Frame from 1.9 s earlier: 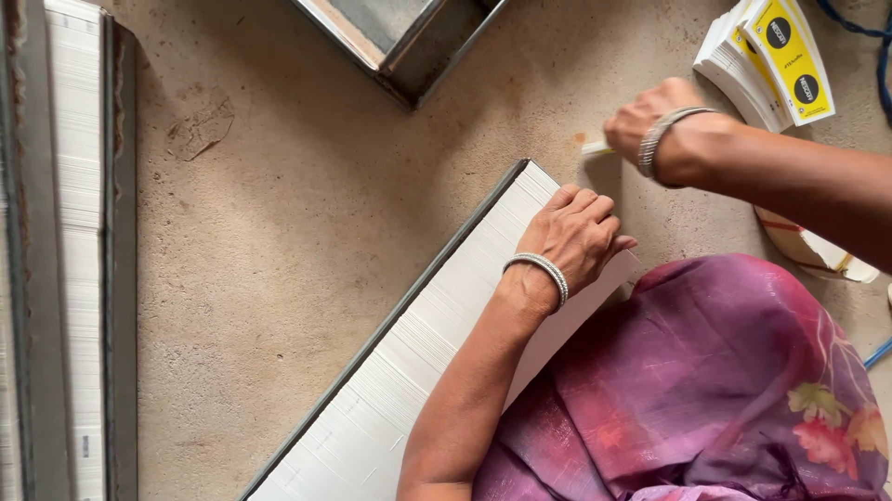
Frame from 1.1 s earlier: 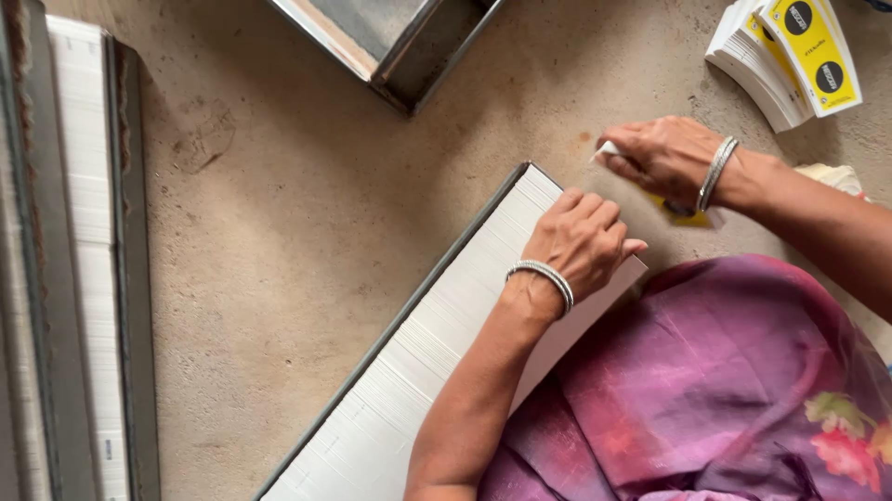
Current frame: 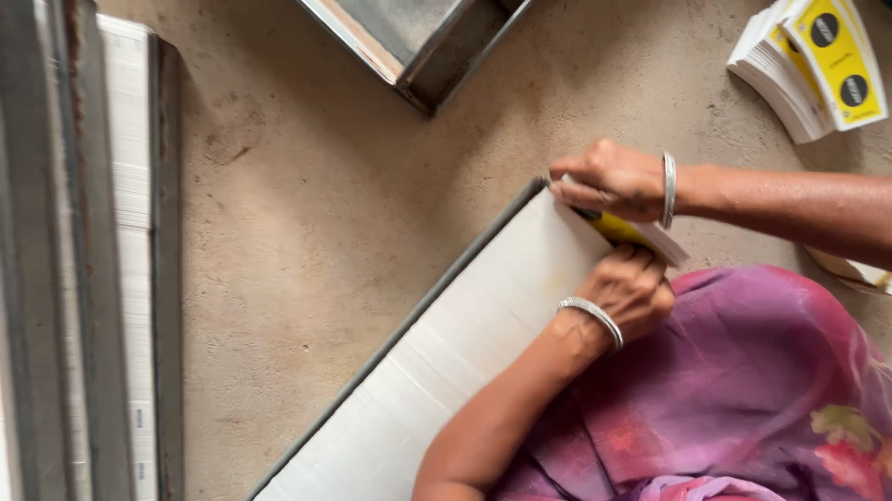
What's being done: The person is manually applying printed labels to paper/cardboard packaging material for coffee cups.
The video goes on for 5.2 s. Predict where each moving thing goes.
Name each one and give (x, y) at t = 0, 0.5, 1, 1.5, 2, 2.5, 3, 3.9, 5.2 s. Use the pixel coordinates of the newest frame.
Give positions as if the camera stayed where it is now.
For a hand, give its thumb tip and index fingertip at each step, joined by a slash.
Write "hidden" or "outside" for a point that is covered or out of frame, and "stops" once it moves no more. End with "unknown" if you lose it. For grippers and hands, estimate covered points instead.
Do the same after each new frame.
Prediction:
thin bunch of yellow printed cup blanks: (620, 223) (606, 236) (580, 185) (617, 212) (585, 208) (582, 216) hidden hidden hidden
rubber-banded bundle of paper blanks: (853, 270) (853, 270) (853, 270) (853, 270) (853, 270) (853, 270) (884, 224) (566, 186) (660, 132)
left hand: (652, 293)/(640, 294) (656, 292)/(648, 291) (645, 282)/(659, 262) (608, 250)/(629, 201) (597, 250)/(615, 211) (589, 252)/(597, 206) (508, 355)/(530, 304) (497, 340)/(525, 298) (566, 381)/(559, 355)
right hand: (552, 194)/(567, 193) (524, 203)/(540, 196) (603, 221)/(607, 212) (627, 240)/(640, 240) (602, 262)/(618, 245) (593, 259)/(624, 245) (802, 234)/(835, 154) (564, 252)/(536, 205) (645, 194)/(759, 131)

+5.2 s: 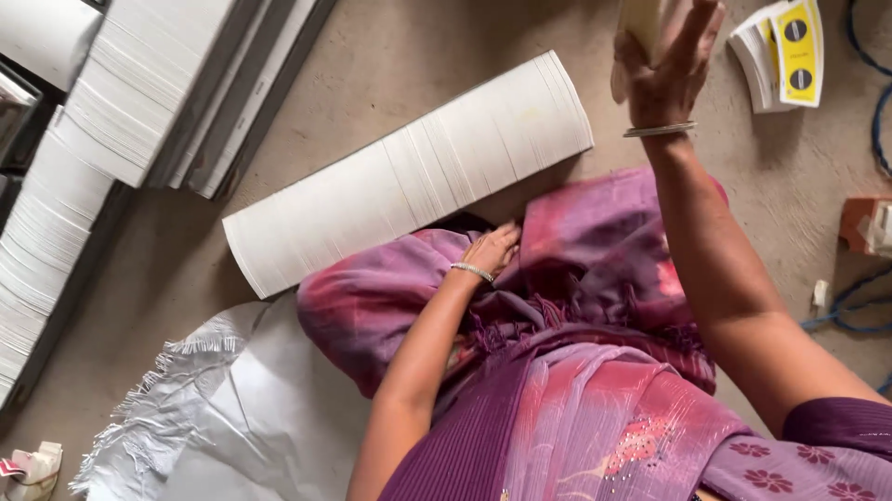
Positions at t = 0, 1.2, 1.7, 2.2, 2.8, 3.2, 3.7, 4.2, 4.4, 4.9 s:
long metal tray packed with white cup blanks: (408, 174) (376, 213) (384, 188) (401, 192) (401, 192) (401, 192) (412, 180) (427, 176) (435, 167) (447, 173)
rubber-banded bundle of paper blanks: (648, 31) (660, 70) (660, 70) (660, 70) (660, 70) (660, 70) (663, 47) (566, 43) (574, 47) (595, 56)
left hand: (514, 245)/(519, 226) (510, 87)/(502, 87) (511, 61)/(514, 54) (532, 129)/(529, 83) (559, 114)/(572, 106) (560, 78)/(559, 81) (409, 162)/(391, 139) (270, 273)/(258, 304) (258, 302)/(259, 318) (301, 278)/(303, 278)
right hand: (622, 47)/outside (538, 207)/(538, 196) (532, 185)/(558, 178) (562, 165)/(567, 167) (590, 131)/(581, 119) (600, 159)/(597, 158) (641, 59)/(705, 26) (563, 72)/(567, 19) (565, 54)/(590, 4) (569, 74)/(609, 10)

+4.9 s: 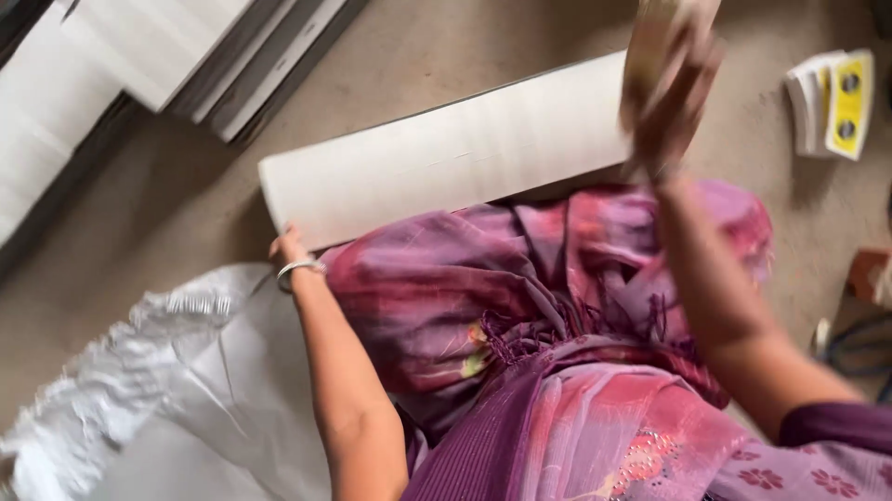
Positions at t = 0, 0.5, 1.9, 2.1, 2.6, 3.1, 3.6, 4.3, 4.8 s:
long metal tray packed with white cup blanks: (467, 150) (497, 138) (509, 120) (506, 124) (507, 135) (496, 142) (507, 141) (496, 143) (492, 145)
rubber-banded bundle of paper blanks: (662, 56) (541, 153) (325, 201) (263, 187) (283, 237) (270, 190) (288, 104) (445, 79) (530, 101)
left hand: (296, 222)/(297, 224) (318, 203)/(324, 209) (285, 232)/(303, 205) (288, 240)/(304, 211) (290, 249)/(307, 225) (316, 209)/(317, 214) (323, 213)/(316, 217) (334, 194)/(292, 202) (319, 179)/(290, 191)
right hand: (634, 67)/(691, 10) (537, 178)/(534, 140) (363, 219)/(326, 194) (308, 211)/(272, 189) (311, 226)/(273, 228) (304, 193)/(258, 159) (323, 151)/(305, 104) (440, 94)/(450, 42) (525, 125)/(538, 76)

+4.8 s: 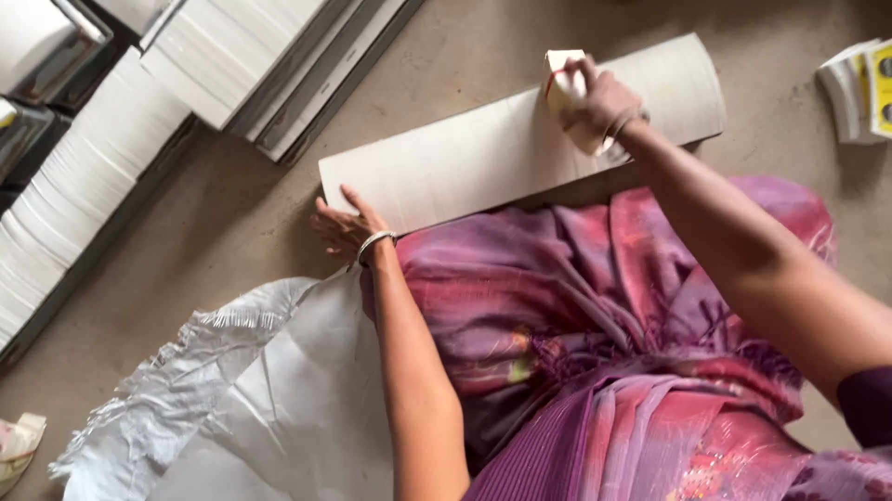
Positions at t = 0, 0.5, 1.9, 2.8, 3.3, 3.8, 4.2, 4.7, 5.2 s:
long metal tray packed with white cup blanks: (523, 142) (527, 135) (652, 38) (588, 115) (776, 78) stops
rubber-banded bundle of paper blanks: (569, 86) (747, 79) (884, 123) (884, 123) (890, 214) outside stops
left hand: (345, 188)/(316, 202) (333, 194)/(318, 210) (323, 174)/(325, 165) (308, 187)/(295, 224) (591, 114)/(587, 119) (663, 158)/(670, 108) (767, 148)/(811, 97) (784, 155)/(823, 120) (815, 139)/(794, 137)
right hand: (561, 116)/(572, 63) (705, 119)/(752, 67) (855, 37)/(799, 61) (749, 75)/(740, 96) (837, 240)/(881, 194) (751, 129)/(758, 108) (775, 202)/(786, 187) (783, 178)/(781, 174) (793, 186)/(790, 169)

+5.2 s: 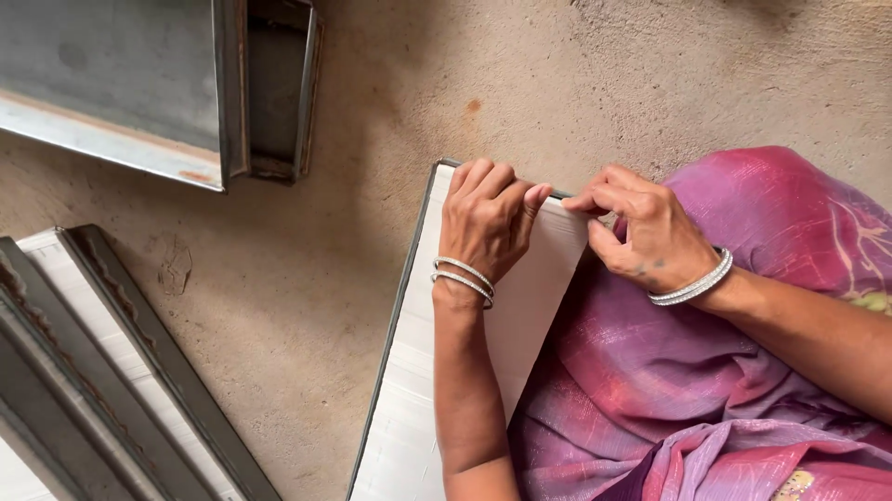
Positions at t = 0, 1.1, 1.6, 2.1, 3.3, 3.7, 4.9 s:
left hand: (549, 187)/(530, 196) (548, 156)/(526, 178) (545, 160)/(524, 177) (546, 159)/(525, 175) stops
right hand: (595, 223)/(571, 204) outside outside outside outside outside outside

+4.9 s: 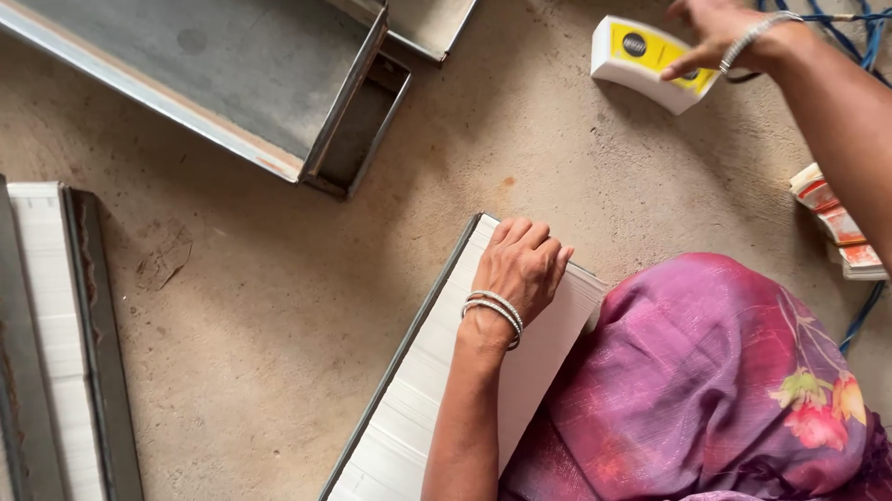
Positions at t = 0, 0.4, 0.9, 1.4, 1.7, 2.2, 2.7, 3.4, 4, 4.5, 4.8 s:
thin bunch of yellow printed cup blanks: hidden hidden (649, 86) (612, 104) (595, 143) (608, 190) (587, 188) (564, 181) (561, 181) (556, 227) (557, 219)
left hand: (570, 251)/(551, 260) (568, 250)/(549, 258) (565, 247)/(545, 255) (565, 243)/(545, 253) (573, 246)/(544, 248) (573, 242)/(544, 244) (569, 229)/(545, 247) (567, 233)/(548, 251) (575, 240)/(542, 247) (562, 227)/(549, 239) (559, 225)/(550, 229)
right hand: (663, 90)/(671, 25) (656, 87)/(675, 26) (645, 105)/(665, 66) (596, 122)/(598, 109) (593, 128)/(594, 134) (601, 191)/(596, 178) (549, 185)/(562, 178) (541, 179)/(554, 173) (528, 183)/(537, 178) (509, 214)/(515, 214) (506, 207)/(516, 209)

